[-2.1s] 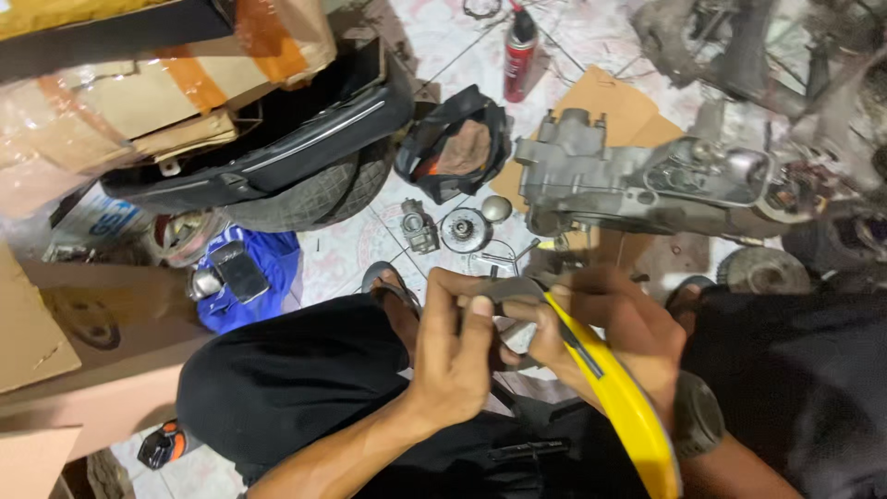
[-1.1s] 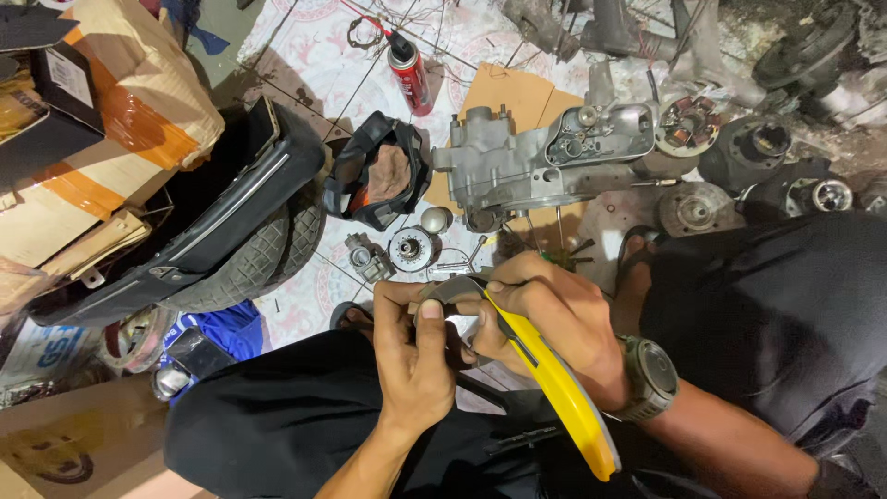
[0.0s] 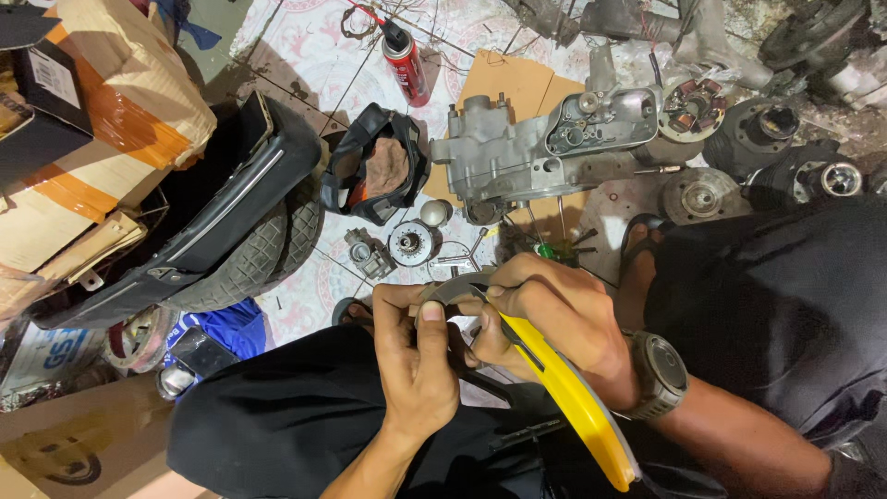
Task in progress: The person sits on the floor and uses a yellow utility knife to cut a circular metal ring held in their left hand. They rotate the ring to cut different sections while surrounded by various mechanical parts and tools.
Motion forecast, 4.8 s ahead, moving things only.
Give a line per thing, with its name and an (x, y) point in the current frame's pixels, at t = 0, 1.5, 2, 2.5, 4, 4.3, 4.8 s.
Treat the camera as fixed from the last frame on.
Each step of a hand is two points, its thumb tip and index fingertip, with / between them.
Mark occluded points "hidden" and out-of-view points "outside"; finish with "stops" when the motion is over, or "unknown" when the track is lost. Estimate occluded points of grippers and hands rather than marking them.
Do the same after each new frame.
yellow utility knife: (572, 388) (584, 376) (574, 372) (568, 378) (622, 337) (519, 361) (515, 361)
flat grey metal ring: (459, 319) (458, 320) (455, 320) (456, 323) (459, 308) (440, 281) (443, 290)
left hand: (428, 310)/(428, 306) (427, 313)/(427, 312) (426, 314)/(426, 312) (429, 316)/(426, 314) (425, 301)/(423, 298) (389, 271)/(392, 265) (402, 275)/(400, 270)
right hand: (477, 321)/(500, 309) (487, 311)/(495, 285) (479, 315)/(488, 286) (474, 320)/(490, 296) (500, 294)/(520, 290) (473, 290)/(472, 298) (477, 298)/(474, 297)

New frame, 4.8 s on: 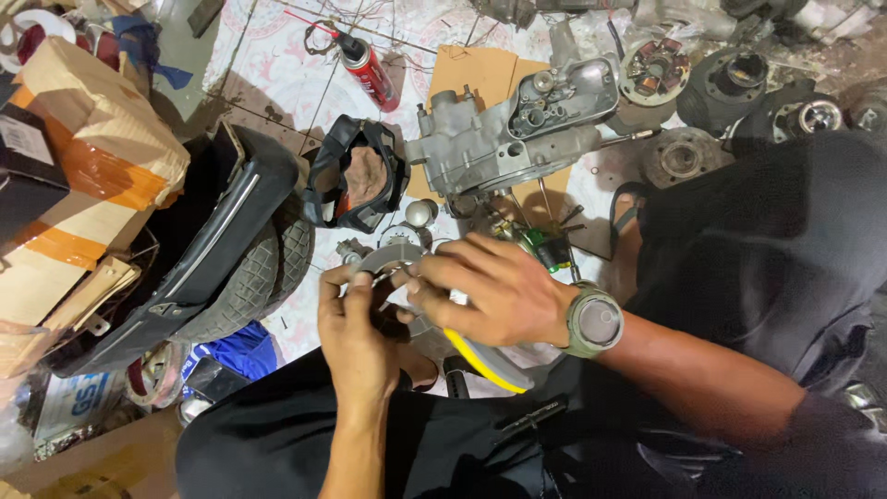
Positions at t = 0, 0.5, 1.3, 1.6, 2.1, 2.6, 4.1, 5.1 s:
yellow utility knife: (466, 347) (510, 288) (509, 295) (504, 297) (501, 301) (495, 307) (487, 320) (498, 315)
flat grey metal ring: (398, 288) (406, 291) (406, 303) stops
left hand: (363, 280)/(361, 275) (362, 276)/(369, 259) (369, 290)/(374, 293) (372, 291)/(375, 292) (369, 296)/(374, 296) stops
right hand: (421, 291)/(419, 291) (415, 261)/(419, 241) (418, 277)/(418, 261) (416, 281)/(415, 263) (411, 285)/(414, 268) (408, 294)/(407, 267) (404, 297)/(405, 275) (405, 303)/(410, 283)

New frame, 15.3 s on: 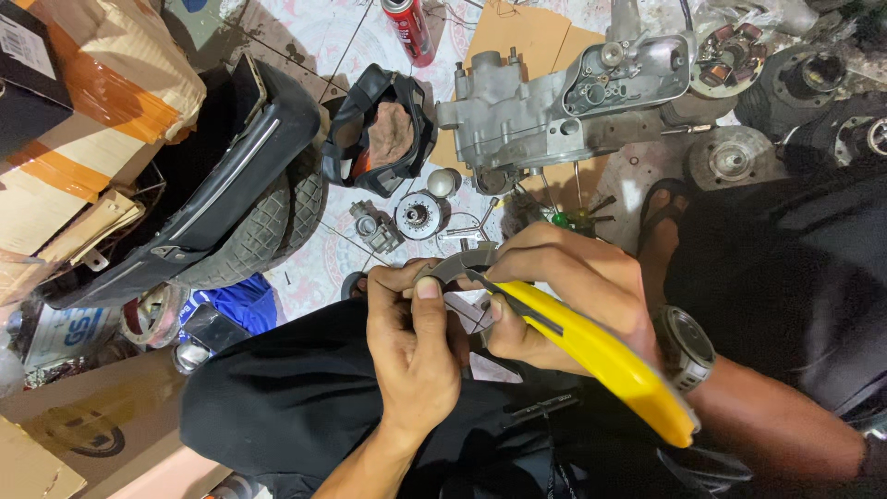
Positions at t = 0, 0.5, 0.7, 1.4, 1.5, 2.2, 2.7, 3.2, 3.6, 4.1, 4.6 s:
yellow utility knife: (604, 352) (598, 347) (599, 353) (612, 341) (609, 342) (602, 349) (603, 352) (647, 293) (644, 306) (596, 346) (598, 347)
left hand: (426, 283)/(431, 288) (428, 287)/(432, 288) (428, 285)/(431, 295) (427, 286)/(431, 290) (427, 286)/(430, 290) (429, 285)/(434, 290) (430, 284)/(436, 287) (465, 274)/(446, 234) (405, 256)/(467, 254) (417, 274)/(427, 295) (418, 275)/(426, 300)
right hand: (486, 301)/(489, 273) (489, 297)/(487, 263) (491, 296)/(489, 271) (495, 296)/(497, 266) (494, 293)/(497, 265) (490, 296)/(493, 268) (491, 300)/(493, 276) (534, 260)/(533, 240) (522, 275)/(523, 250) (488, 303)/(494, 286) (486, 299)/(496, 286)

